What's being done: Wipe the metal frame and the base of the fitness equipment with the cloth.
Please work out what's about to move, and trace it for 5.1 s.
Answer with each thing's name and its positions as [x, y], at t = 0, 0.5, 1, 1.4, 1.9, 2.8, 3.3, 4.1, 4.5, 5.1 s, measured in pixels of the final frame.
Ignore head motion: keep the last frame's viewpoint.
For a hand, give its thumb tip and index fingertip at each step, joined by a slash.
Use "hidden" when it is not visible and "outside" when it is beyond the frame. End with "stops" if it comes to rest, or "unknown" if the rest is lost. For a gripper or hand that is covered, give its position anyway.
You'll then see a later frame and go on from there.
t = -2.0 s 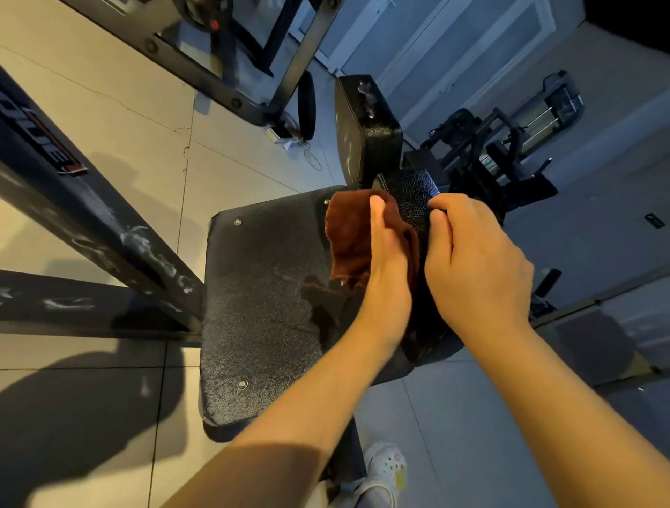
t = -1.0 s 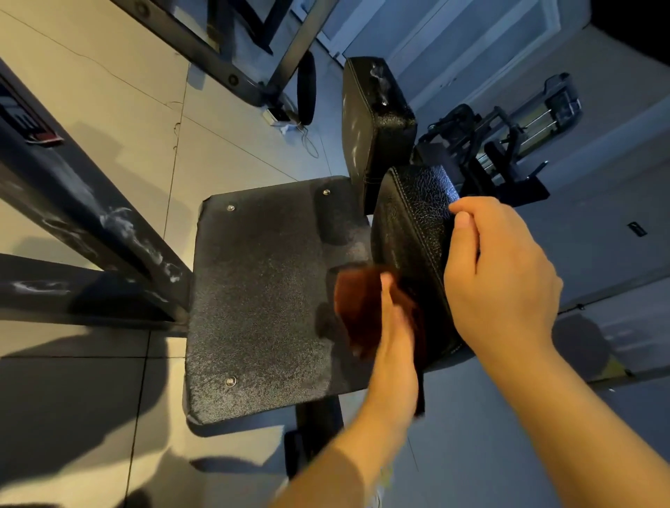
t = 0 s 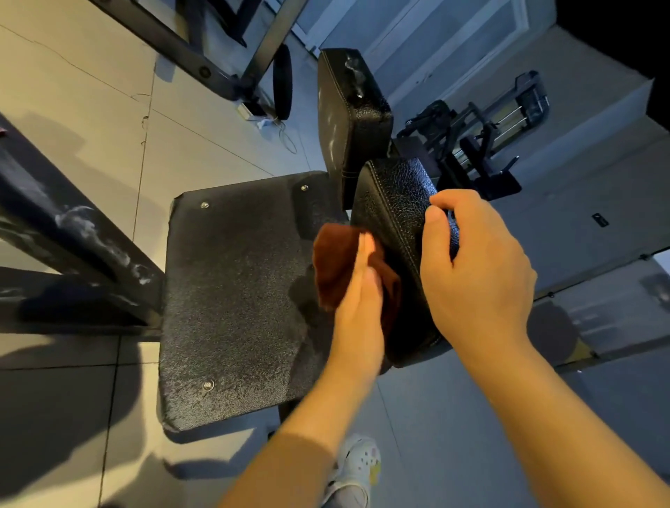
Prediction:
reddish-brown cloth: [351, 270] [358, 321] [345, 275] [360, 282] [340, 215] [340, 264] [342, 202] [335, 318] [313, 299] [359, 297]
left hand: [379, 250]/[377, 227] [398, 322]/[385, 278] [392, 283]/[377, 241] [407, 307]/[391, 259] [364, 216]/[354, 185] [377, 261]/[369, 231] [384, 207]/[376, 174] [379, 302]/[372, 227] [318, 281]/[322, 236] [364, 294]/[376, 269]
right hand: [443, 206]/[430, 204] [437, 207]/[428, 205] [441, 209]/[430, 208] [437, 211]/[425, 210] [437, 209]/[427, 212] [436, 208]/[427, 214] [438, 208]/[429, 214] [378, 275]/[375, 272] [378, 263]/[385, 266] [389, 249]/[385, 258]

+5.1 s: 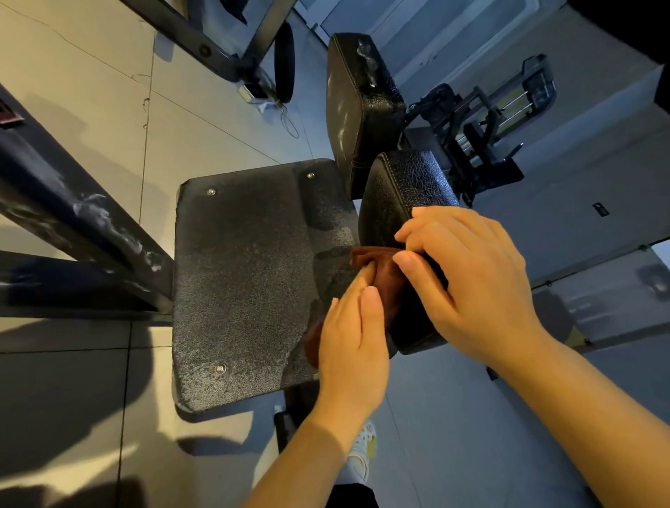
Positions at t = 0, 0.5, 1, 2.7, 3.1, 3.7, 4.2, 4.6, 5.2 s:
reddish-brown cloth: [372, 288] [365, 265] [363, 286] hidden hidden [373, 266] [388, 306] [388, 384] hidden
left hand: [377, 285]/[387, 261] [378, 268]/[389, 238] [413, 257]/[379, 224] unknown
right hand: [404, 243]/[399, 251] [469, 204]/[437, 192] [460, 203]/[434, 187] [470, 216]/[443, 219] [466, 217]/[445, 214] [489, 204]/[444, 214] [484, 206]/[441, 215] [476, 200]/[444, 228] outside

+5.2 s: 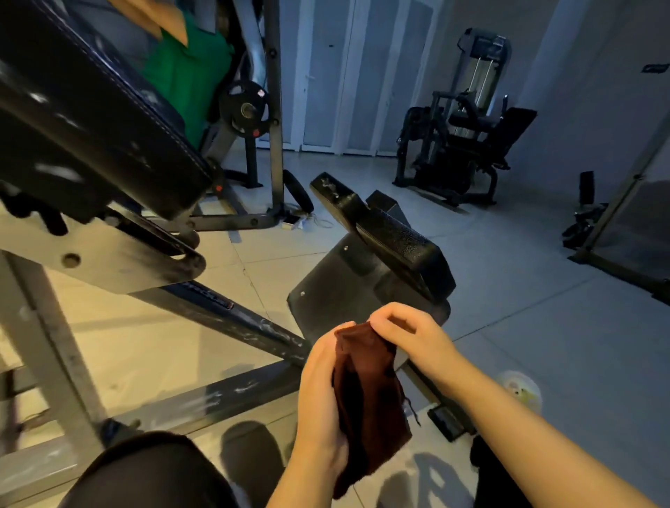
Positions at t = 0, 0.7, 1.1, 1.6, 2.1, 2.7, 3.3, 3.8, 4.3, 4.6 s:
reddish-brown cloth: [368, 398] [400, 383] [402, 343] [385, 368] [389, 351] [382, 335] [390, 289] [352, 308] [341, 325] [352, 311]
left hand: [350, 335]/[363, 322] [373, 367]/[368, 352] [352, 354]/[348, 344] [363, 340]/[362, 339] [377, 330]/[379, 327] [354, 357]/[349, 342] [359, 389]/[349, 363] [358, 399]/[348, 371] stops
right hand: [369, 322]/[364, 328] [382, 338]/[384, 338] [388, 325]/[392, 325] [378, 328]/[383, 327] [402, 322]/[401, 320] [365, 374]/[370, 354] [370, 311]/[379, 282] [347, 329]/[338, 307] [332, 352]/[322, 334] [351, 331]/[343, 313]

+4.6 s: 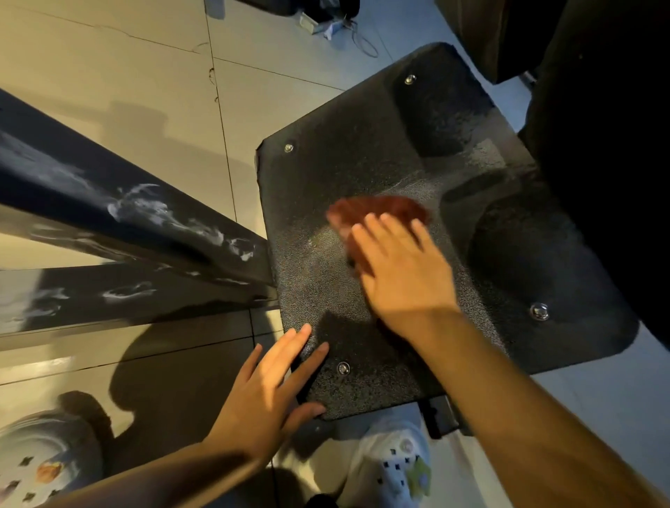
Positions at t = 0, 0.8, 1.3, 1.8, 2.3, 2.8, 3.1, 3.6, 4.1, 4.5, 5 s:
reddish-brown cloth: [377, 228] [307, 258] [434, 219] [508, 201] [336, 319] [384, 308] [358, 329] [407, 273] [531, 241] [572, 283] [537, 303]
left hand: [322, 401]/[324, 338] [322, 395]/[323, 345] [322, 394]/[323, 343] [323, 394]/[322, 345] [313, 411]/[287, 334] [313, 404]/[298, 338] [311, 410]/[296, 348] [352, 405]/[347, 339] [342, 409]/[343, 346] [316, 418]/[326, 359] [297, 431]/[310, 368]
right hand: [359, 266]/[355, 223] [306, 290]/[279, 257] [391, 271]/[394, 240] [486, 248]/[495, 208] [347, 364]/[327, 335] [359, 371]/[359, 317] [364, 380]/[352, 338] [385, 324]/[381, 283] [499, 289]/[507, 248] [520, 335]/[547, 289] [516, 346]/[516, 299]

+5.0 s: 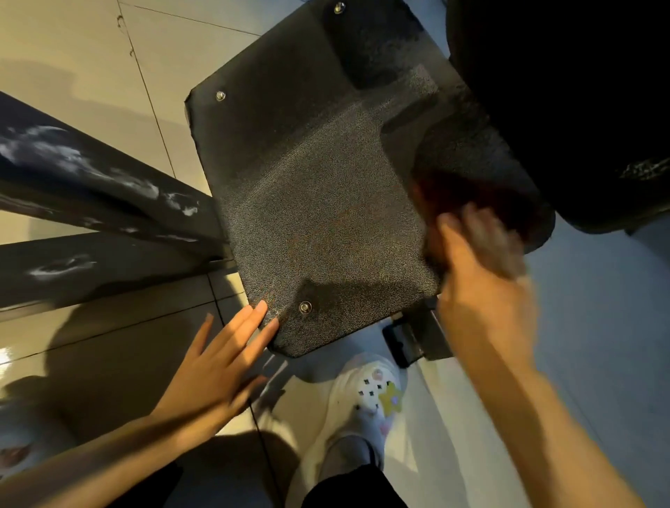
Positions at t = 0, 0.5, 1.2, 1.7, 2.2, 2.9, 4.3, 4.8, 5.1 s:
reddish-brown cloth: [471, 215] [325, 284] [329, 301] [291, 315] [292, 210] [378, 218] [312, 289] [263, 271] [211, 297]
left hand: [269, 373]/[274, 314] [242, 383]/[268, 318] [238, 387]/[263, 325] [237, 386]/[259, 334] [218, 374]/[238, 337] [265, 364]/[279, 328] [272, 338]/[275, 337] [239, 277]/[250, 292] [197, 260]/[202, 233]
right hand: [456, 256]/[454, 214] [320, 328]/[312, 292] [324, 347]/[313, 315] [295, 358]/[280, 324] [301, 236]/[290, 209] [396, 260]/[383, 223] [316, 339]/[304, 311] [278, 302]/[253, 269] [210, 349]/[199, 308]

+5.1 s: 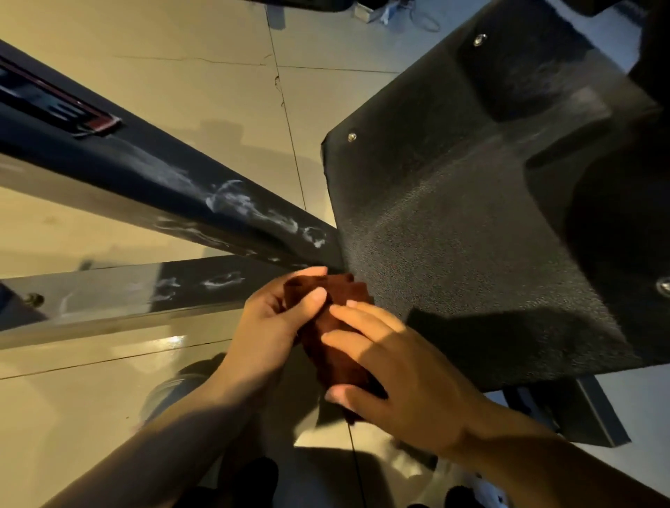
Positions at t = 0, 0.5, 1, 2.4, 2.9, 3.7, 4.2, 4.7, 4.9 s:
reddish-brown cloth: [333, 330] [270, 342] [261, 326] [211, 185] [206, 185] [295, 225] [119, 162] [210, 207] [3, 89]
left hand: [326, 295]/[331, 269] [264, 295]/[275, 263] [229, 313]/[231, 298] [157, 262]/[160, 240] [166, 287]/[170, 262] [181, 302]/[158, 258] [94, 252]/outside [58, 254]/outside outside
right hand: [329, 381]/[321, 336] [302, 294]/[295, 291] [282, 275]/[276, 290] [178, 139]/[164, 117] [207, 171]/[209, 156] [294, 215]/[298, 194] [92, 188]/[99, 104] [180, 203]/[181, 147] outside

